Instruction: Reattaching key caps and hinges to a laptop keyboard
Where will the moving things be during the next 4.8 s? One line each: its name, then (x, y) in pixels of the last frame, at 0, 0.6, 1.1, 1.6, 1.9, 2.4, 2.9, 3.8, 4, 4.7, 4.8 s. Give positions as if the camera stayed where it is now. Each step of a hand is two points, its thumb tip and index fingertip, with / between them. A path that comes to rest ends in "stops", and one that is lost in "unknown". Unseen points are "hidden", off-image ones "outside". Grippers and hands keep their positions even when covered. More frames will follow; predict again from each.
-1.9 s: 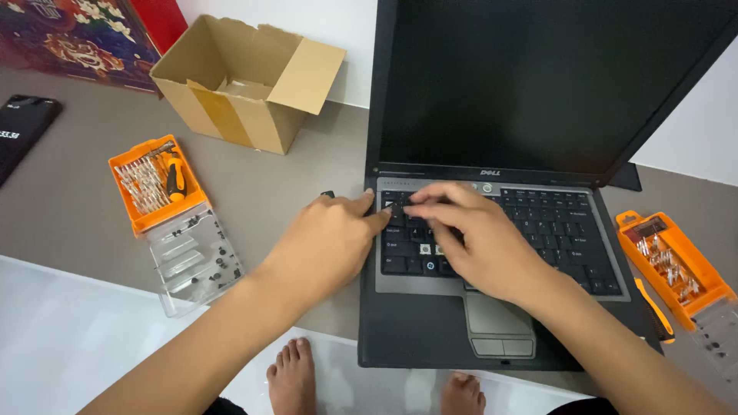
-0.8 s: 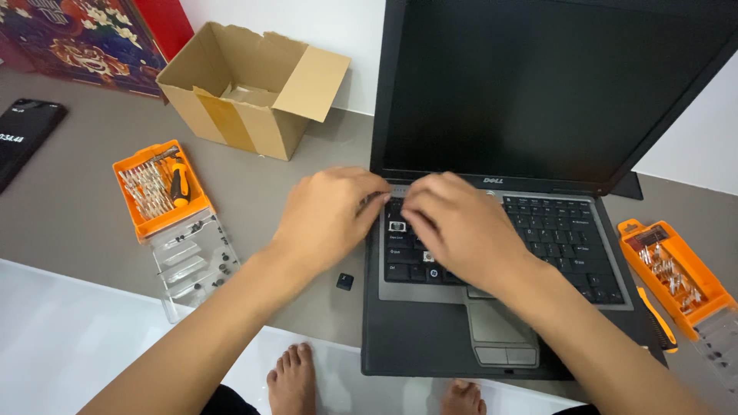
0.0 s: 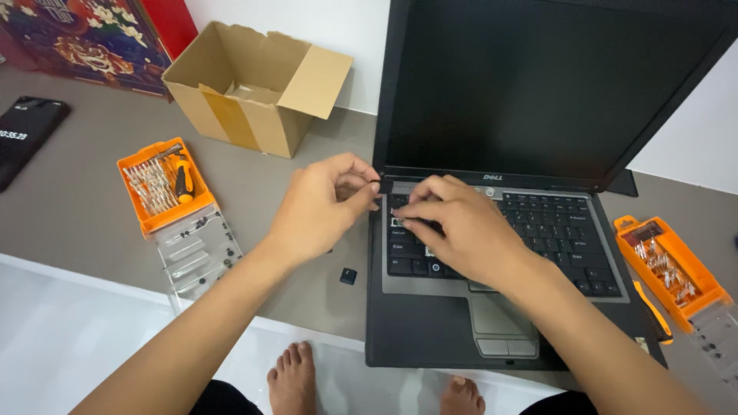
black key cap: (378, 182) (383, 191) (397, 208) (402, 211) stops
left hand: (372, 192)/(376, 186) (369, 195)/(378, 186) (384, 213)/(392, 204) (383, 217)/(390, 211) (382, 211)/(392, 207) (384, 209)/(393, 205) (389, 208)/(398, 206) (392, 209)/(400, 214) stops
right hand: (409, 225)/(401, 220) (411, 226)/(408, 217) (416, 231)/(412, 211) (417, 229)/(423, 206) (417, 232)/(425, 206) (415, 229)/(428, 199) (415, 226)/(433, 202) (412, 224)/(414, 195) (407, 226)/(411, 195) (402, 223)/(400, 201) (400, 223)/(395, 207)

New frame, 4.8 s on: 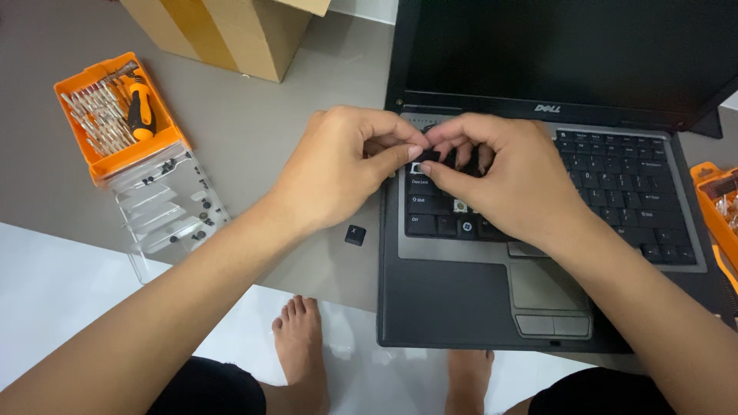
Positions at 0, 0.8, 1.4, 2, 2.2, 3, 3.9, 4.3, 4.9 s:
left hand: (421, 146)/(431, 155) (419, 148)/(430, 153) (419, 150)/(428, 155) (420, 149)/(432, 153) (419, 151)/(430, 151) (417, 151)/(425, 154) (412, 168)/(421, 161) (413, 151)/(422, 151) (413, 141)/(422, 151)
right hand: (426, 168)/(420, 147) (422, 166)/(417, 158) (423, 168)/(419, 156) (420, 166)/(417, 161) (420, 167)/(417, 159) (421, 166)/(420, 156) (429, 166)/(427, 154) (441, 158)/(432, 142) (437, 163)/(432, 143)

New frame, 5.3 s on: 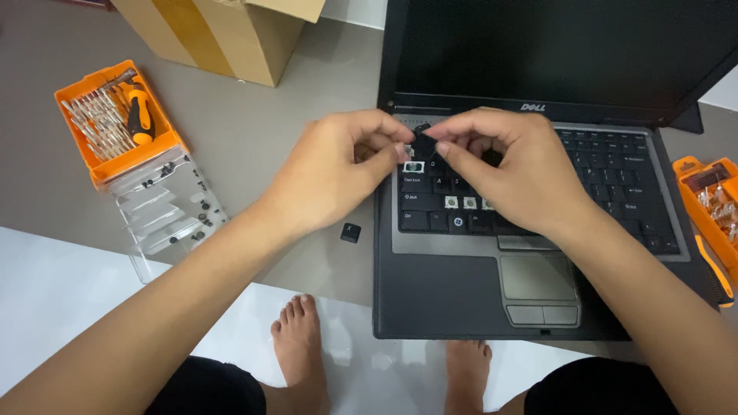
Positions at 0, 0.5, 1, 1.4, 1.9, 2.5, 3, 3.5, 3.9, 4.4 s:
black key cap: (424, 148) (438, 161) (439, 150) (441, 142) (440, 142) (443, 139) (424, 149) (415, 152) stops
left hand: (402, 149)/(412, 146) (403, 159)/(413, 154) (404, 161)/(414, 153) (404, 160)/(416, 154) (403, 167)/(414, 159) (411, 162)/(418, 165) (402, 167)/(399, 140) (391, 163)/(388, 141) (394, 157)/(394, 141) (393, 152)/(397, 141)
right hand: (442, 151)/(428, 137) (447, 156)/(431, 147) (443, 166)/(437, 126) (451, 146)/(443, 129) (448, 164)/(437, 131) (450, 148)/(437, 132) (438, 145)/(431, 139) (431, 154)/(424, 149) (429, 153)/(426, 152) (424, 153)/(421, 154)

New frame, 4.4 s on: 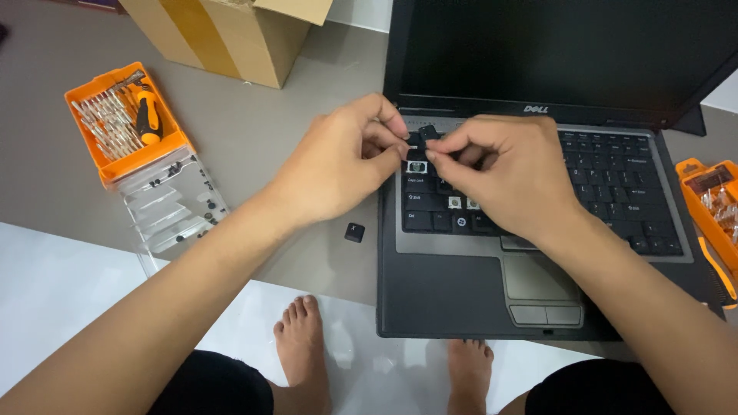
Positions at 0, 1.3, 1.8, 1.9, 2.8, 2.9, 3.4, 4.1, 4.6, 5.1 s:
left hand: (397, 152)/(401, 141) (411, 146)/(413, 147) (407, 156)/(413, 161) (408, 155)/(416, 159) (410, 147)/(418, 158) (413, 146)/(418, 154) (410, 146)/(417, 155) (408, 152)/(417, 162) stops
right hand: (428, 154)/(426, 155) (431, 173)/(422, 166) (432, 175)/(425, 170) (432, 174)/(425, 170) (439, 170)/(432, 154) (440, 172)/(432, 151) (435, 168)/(429, 153) (423, 170)/(431, 158) stops

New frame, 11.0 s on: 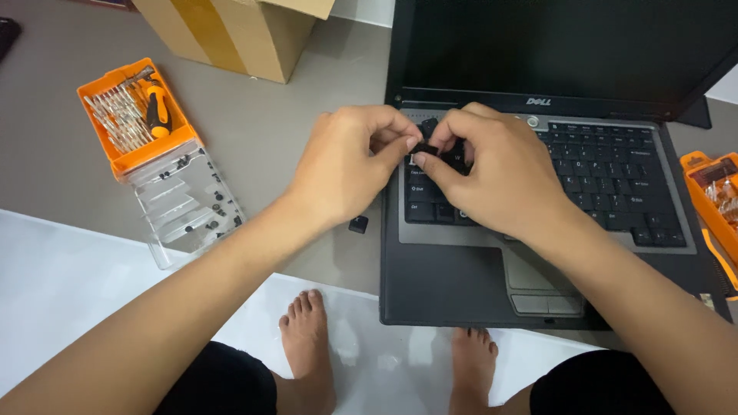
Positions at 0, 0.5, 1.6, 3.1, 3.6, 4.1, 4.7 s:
black key cap: (426, 149) (425, 150) (413, 137) outside outside outside (651, 80)
white plastic key hinge: (413, 159) (413, 159) (425, 158) outside outside outside (692, 102)
left hand: (412, 138)/(418, 150) (404, 145)/(417, 151) (396, 127)/(410, 131) outside/(713, 139) outside outside (641, 92)/(597, 92)
right hand: (422, 159)/(435, 154) (421, 160)/(434, 153) (429, 159)/(434, 157) outside outside outside (688, 122)/(702, 78)

